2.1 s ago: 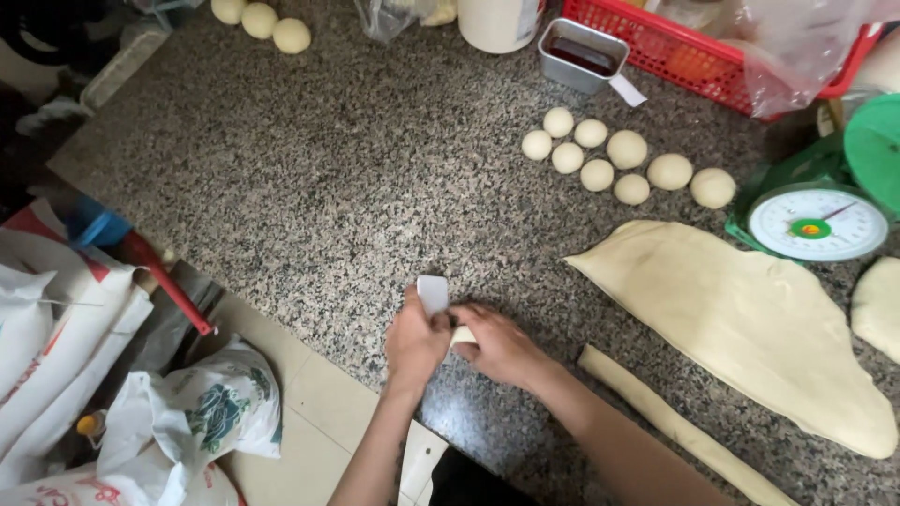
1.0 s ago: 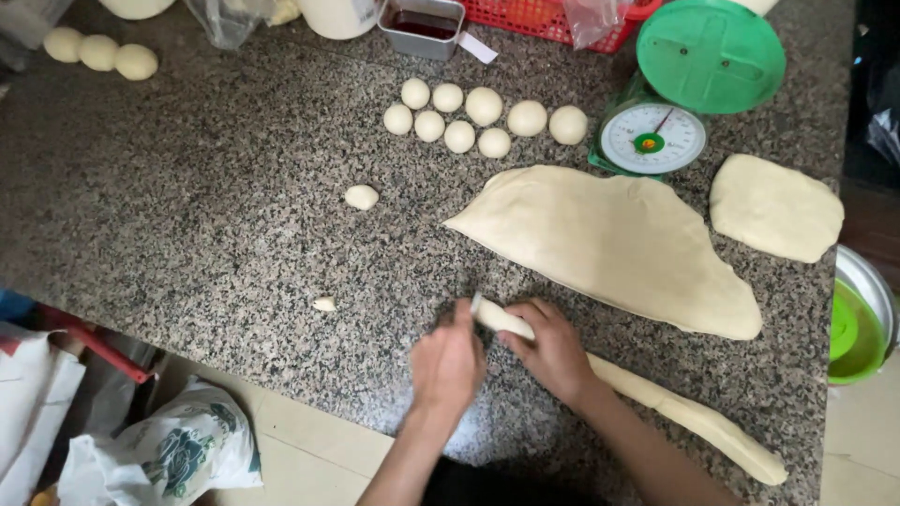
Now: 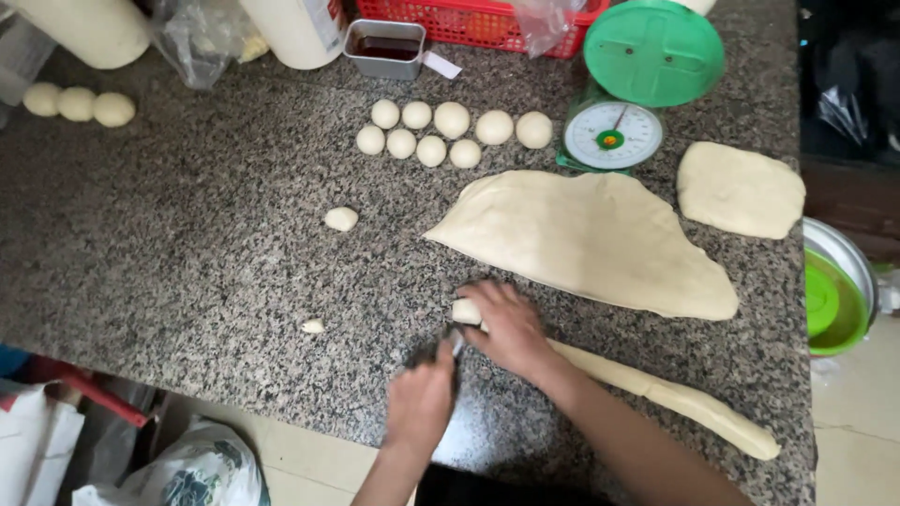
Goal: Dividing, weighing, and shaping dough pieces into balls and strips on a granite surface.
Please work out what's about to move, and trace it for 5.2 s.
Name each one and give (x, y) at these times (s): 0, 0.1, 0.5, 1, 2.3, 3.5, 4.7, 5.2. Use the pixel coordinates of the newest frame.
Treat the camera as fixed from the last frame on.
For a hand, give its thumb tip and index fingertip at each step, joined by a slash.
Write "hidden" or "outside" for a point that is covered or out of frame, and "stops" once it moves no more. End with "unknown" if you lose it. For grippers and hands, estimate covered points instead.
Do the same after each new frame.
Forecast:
white plastic dough scraper: (457, 343) (455, 327) (442, 317) (431, 315) (316, 324) (469, 327) (493, 361) (445, 323)
long dough strip: (630, 379) (623, 379) (623, 379) (623, 379) (623, 379) (620, 381) (650, 391) (626, 381)
small cut dough piece: (465, 311) (471, 307) (656, 88) (641, 83) (339, 349) (300, 251) stops
small cut dough piece: hidden hidden hidden hidden hidden hidden (493, 326) (605, 132)
left hand: (436, 366)/(442, 340) (436, 360)/(437, 333) (428, 346)/(426, 320) (417, 351)/(415, 320) (321, 348)/(313, 325) (456, 360)/(446, 336) (466, 377)/(476, 344) (426, 350)/(426, 324)
right hand: (470, 329)/(465, 295) (474, 317)/(468, 291) (633, 113)/(660, 64) (654, 92)/(698, 30) (334, 361)/(325, 330) (503, 357)/(506, 322) (502, 344)/(508, 312) (579, 160)/(605, 117)

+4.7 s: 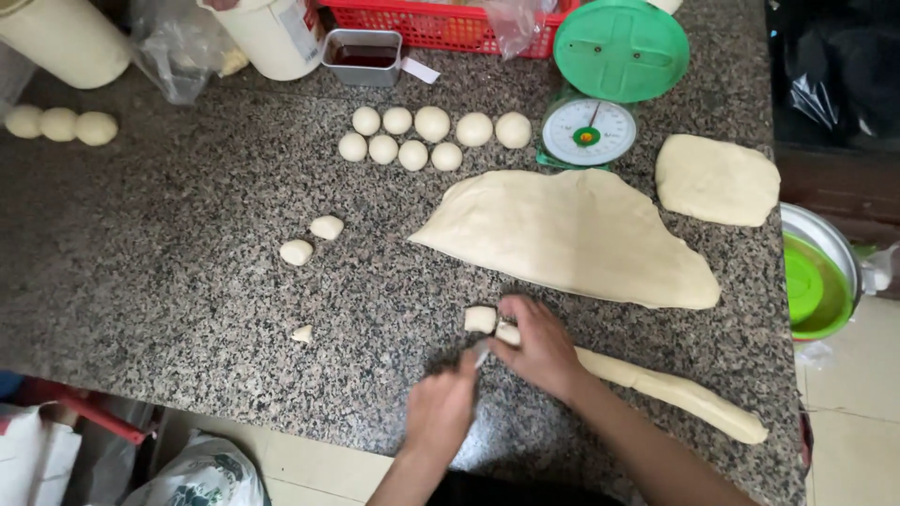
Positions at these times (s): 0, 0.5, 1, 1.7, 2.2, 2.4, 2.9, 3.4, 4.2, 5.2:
white plastic dough scraper: (481, 354) (432, 318) (425, 307) (413, 339) (288, 336) (281, 331) (293, 326) (313, 335) (537, 377) (395, 300)
long dough strip: (636, 377) (611, 368) (611, 368) (611, 368) (611, 368) (611, 368) (611, 368) (611, 368) (584, 362) (521, 347)
small cut dough piece: (480, 319) (580, 122) (611, 70) (622, 72) (392, 276) (348, 334) (331, 302) (271, 218) stops
left hand: (454, 371)/(463, 338) (414, 346)/(414, 320) (415, 338)/(410, 321) (405, 371)/(393, 347) (299, 350)/(284, 343) (300, 347)/(282, 340) (302, 350)/(284, 330) (314, 356)/(304, 347) (541, 383)/(534, 363) (399, 339)/(391, 309)
right hand: (490, 337)/(494, 305) (555, 151)/(579, 107) (613, 89)/(641, 45) (608, 84)/(638, 54) (382, 281)/(381, 265) (329, 343)/(323, 324) (293, 314)/(286, 281) (301, 262)/(308, 210) (626, 389)/(629, 363) (437, 336)/(441, 308)

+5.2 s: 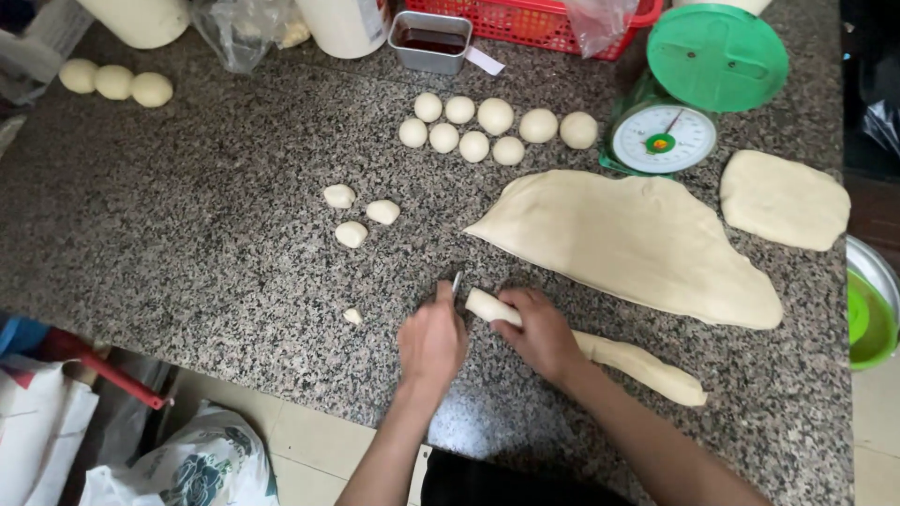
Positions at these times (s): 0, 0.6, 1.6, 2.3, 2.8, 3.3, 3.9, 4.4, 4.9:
white plastic dough scraper: (457, 285) (501, 295) (453, 301) (446, 302) (342, 314) (372, 304) (353, 323) (404, 328) (482, 301)
small cut dough piece: hidden (477, 291) (714, 73) (704, 76) (581, 152) (395, 327) (391, 178) (369, 173) (369, 173)
left hand: (459, 325)/(451, 294) (480, 316)/(486, 290) (437, 332)/(437, 309) (432, 333)/(433, 317) (351, 342)/(333, 317) (362, 331)/(360, 304) (351, 349)/(338, 328) (401, 357)/(391, 329) (487, 337)/(476, 308)
right hand: (494, 326)/(499, 298) (498, 314)/(497, 296) (699, 92)/(738, 42) (735, 74)/(779, 39) (588, 152)/(587, 143) (381, 340)/(380, 310) (360, 189)/(352, 167) (487, 262)/(491, 239) (518, 330)/(521, 308)

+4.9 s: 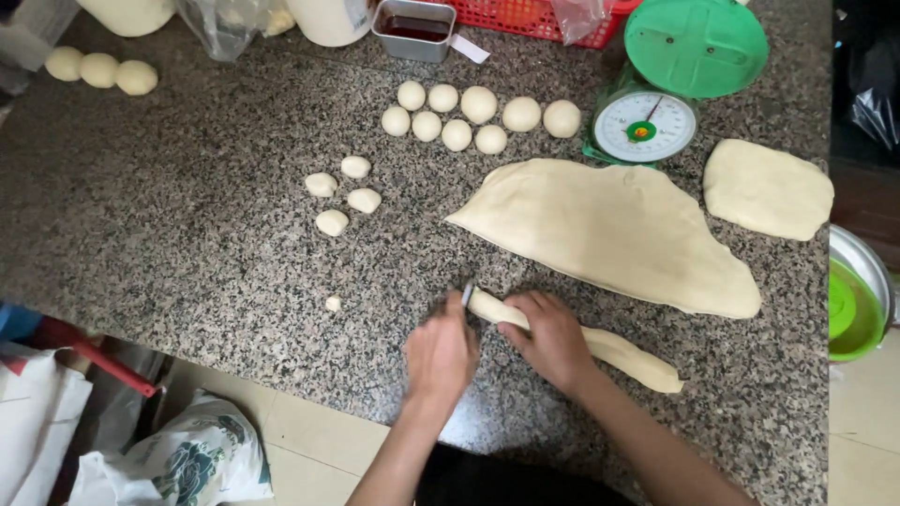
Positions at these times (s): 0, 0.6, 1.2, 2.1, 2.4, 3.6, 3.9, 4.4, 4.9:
white plastic dough scraper: (467, 295) (511, 285) (450, 300) (450, 294) (458, 302) (334, 290) (340, 300) (354, 309) (527, 361)
small cut dough piece: hidden (474, 298) (513, 270) (690, 76) (695, 71) (376, 320) (347, 250) (289, 227) (289, 227)
left hand: (470, 331)/(462, 302) (494, 316)/(495, 294) (438, 335)/(434, 308) (433, 324)/(435, 297) (440, 329)/(438, 296) (346, 308)/(330, 293) (342, 323)/(326, 297) (356, 335)/(346, 321) (530, 364)/(537, 328)
right hand: (503, 325)/(507, 303) (503, 332)/(502, 302) (517, 278)/(510, 254) (725, 74)/(760, 36) (706, 75)/(735, 50) (367, 329)/(354, 303) (329, 262)/(323, 230) (374, 264)/(377, 217) (595, 362)/(619, 313)

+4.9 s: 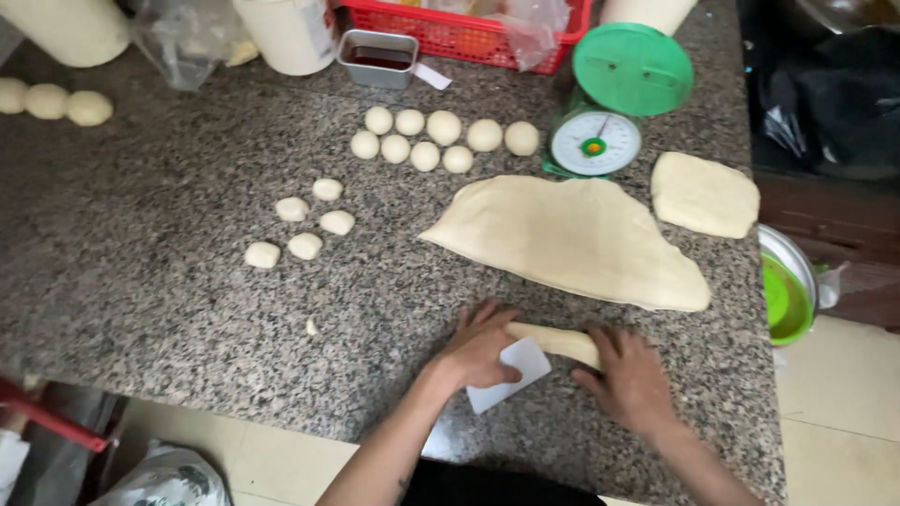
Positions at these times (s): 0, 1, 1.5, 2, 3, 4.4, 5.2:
white plastic dough scraper: (510, 375) (435, 311) (463, 318) (460, 334) (443, 304) (417, 350) (492, 334)
long dough strip: (551, 340) (527, 346) (530, 345) (535, 359) (520, 352) (520, 352) (534, 352)
small cut dough piece: hidden hidden (437, 315) (437, 315) (642, 111) (384, 210) (384, 210)
left hand: (514, 378)/(517, 343) (431, 342)/(423, 320) (442, 355)/(448, 326) (441, 360)/(441, 334) (433, 331)/(429, 316) (411, 384)/(397, 352) (473, 370)/(473, 344)
right hand: (574, 371)/(591, 322) (460, 346)/(460, 309) (467, 336)/(468, 327) (459, 344)/(460, 317) (645, 123)/(663, 84) (397, 234)/(405, 170) (494, 352)/(491, 339)

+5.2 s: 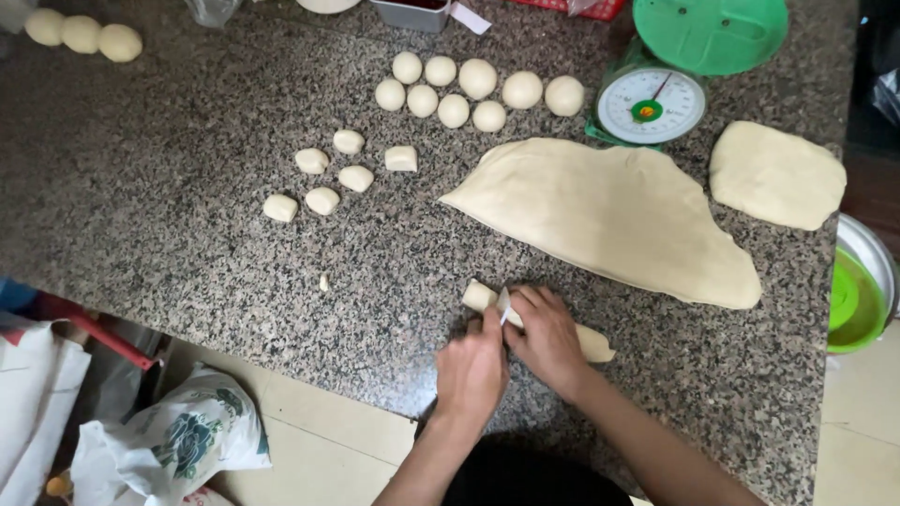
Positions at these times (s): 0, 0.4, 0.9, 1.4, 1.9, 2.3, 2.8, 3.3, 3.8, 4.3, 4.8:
white plastic dough scraper: (503, 305) (503, 279) (465, 303) (465, 277) (459, 271) (459, 288) (328, 273) (336, 266) (333, 300) (351, 310) (421, 302)
long dough strip: (548, 326) (544, 336) (558, 329) (558, 329) (558, 329) (558, 329) (558, 329) (558, 329) (558, 329) (558, 329) (509, 302)
small cut dough piece: (480, 297) (480, 297) (493, 290) (713, 48) (696, 45) (723, 53) (429, 251) (360, 302) (375, 234) (370, 225) (370, 225)
left hand: (479, 340)/(482, 313) (483, 308)/(487, 285) (448, 337)/(445, 316) (445, 306)/(445, 281) (443, 301)/(445, 285) (445, 320)/(438, 289) (310, 297)/(314, 287) (333, 296)/(333, 280) (340, 318)/(325, 300) (353, 331)/(338, 306) (418, 326)/(413, 312)
right hand: (506, 322)/(504, 308) (491, 329)/(495, 310) (491, 296)/(490, 267) (696, 70)/(739, 7) (717, 61)/(764, 12) (705, 66)/(745, 43) (427, 247)/(430, 240) (345, 317)/(349, 287) (341, 252)/(348, 219) (466, 286)/(494, 256) (489, 314)/(505, 288)

